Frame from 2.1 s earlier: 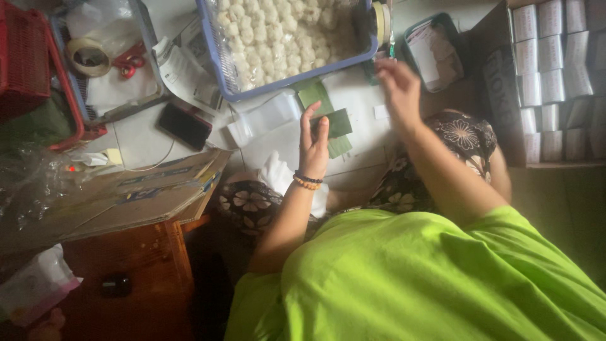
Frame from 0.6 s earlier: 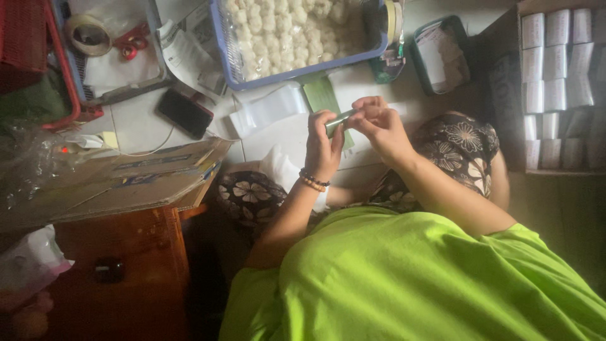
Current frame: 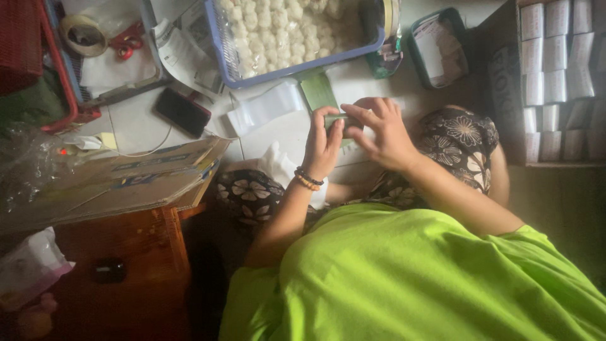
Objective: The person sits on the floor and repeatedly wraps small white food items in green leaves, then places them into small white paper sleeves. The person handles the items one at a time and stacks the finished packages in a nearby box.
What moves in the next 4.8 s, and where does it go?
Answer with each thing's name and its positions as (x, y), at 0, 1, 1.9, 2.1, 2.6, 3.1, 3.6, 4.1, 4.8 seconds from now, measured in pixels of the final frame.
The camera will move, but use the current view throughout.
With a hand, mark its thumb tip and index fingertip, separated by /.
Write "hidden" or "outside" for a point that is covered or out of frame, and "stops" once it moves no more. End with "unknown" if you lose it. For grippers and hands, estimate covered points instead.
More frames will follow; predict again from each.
green leaf packet with white label: (338, 124) (332, 175) (325, 127) (321, 127) (332, 135) (338, 150) (358, 133) (355, 144) (433, 105)
left hand: (340, 122)/(335, 112) (307, 132)/(299, 115) (302, 118)/(314, 97) (284, 110)/(321, 96) (298, 106)/(347, 116) (308, 106)/(358, 130) (352, 164)/(348, 106) (345, 161)/(348, 111) (378, 158)/(380, 102)
right hand: (350, 133)/(348, 106) (354, 164)/(344, 151) (336, 148)/(329, 101) (339, 153)/(335, 105) (346, 157)/(331, 103) (361, 161)/(332, 131) (365, 153)/(358, 116) (362, 159)/(360, 133) (446, 123)/(453, 115)

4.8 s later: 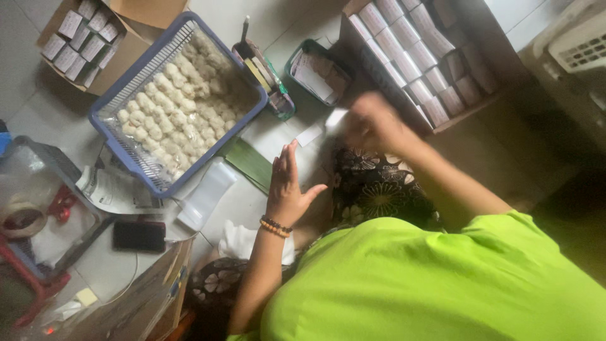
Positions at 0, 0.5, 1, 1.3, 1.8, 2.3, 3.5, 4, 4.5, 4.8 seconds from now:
green leaf packet with white label: (337, 121) (464, 45) hidden hidden hidden hidden hidden hidden hidden hidden
clear plastic wrapping sheet: hidden hidden (291, 149) (289, 143) (256, 133) (236, 57) (239, 142) (244, 168) (255, 174) (258, 175)
small white food ball: hidden hidden hidden hidden hidden hidden (228, 146) (245, 175) (261, 181) (265, 183)
left hand: (320, 188)/(287, 147) (317, 197)/(296, 163) (312, 209)/(301, 188) (305, 207)/(295, 187) (266, 164)/(252, 155) (278, 179)/(277, 171) (227, 174)/(239, 153) (232, 179)/(245, 160) (247, 180)/(257, 163) (254, 180)/(258, 165)
right hand: (356, 130)/(357, 121) (464, 33)/(470, 24) (323, 125)/(314, 118) (272, 145)/(262, 127) (265, 120)/(263, 120) (219, 35)/(216, 31) (236, 143)/(220, 135) (253, 180)/(224, 165) (272, 180)/(263, 176) (288, 181)/(265, 180)

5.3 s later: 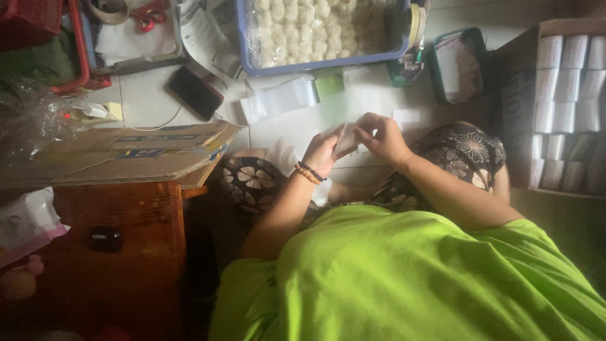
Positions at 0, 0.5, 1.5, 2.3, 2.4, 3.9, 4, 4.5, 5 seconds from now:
clear plastic wrapping sheet: (346, 128) (347, 133) (350, 127) (355, 118) (363, 112) (341, 107) (341, 105) hidden hidden
small white food ball: (346, 139) (349, 139) (343, 133) (356, 120) (363, 112) (342, 112) (342, 111) hidden hidden
green leaf strip: (330, 90) (330, 90) (330, 90) (330, 90) (347, 97) (369, 118) (368, 117) (374, 107) (382, 101)
left hand: (338, 129)/(351, 125) (341, 132)/(351, 123) (347, 149)/(336, 112) (337, 110)/(335, 112) (338, 107)/(321, 106) (340, 110)/(343, 105) (340, 109)/(344, 105) (344, 114)/(351, 105) (344, 109)/(349, 108)
right hand: (356, 131)/(356, 127) (355, 126)/(361, 113) (355, 139)/(362, 111) (363, 127)/(362, 117) (370, 119)/(366, 110) (361, 134)/(345, 122) (363, 137)/(343, 125) (356, 119)/(364, 118) (360, 118)/(371, 101)

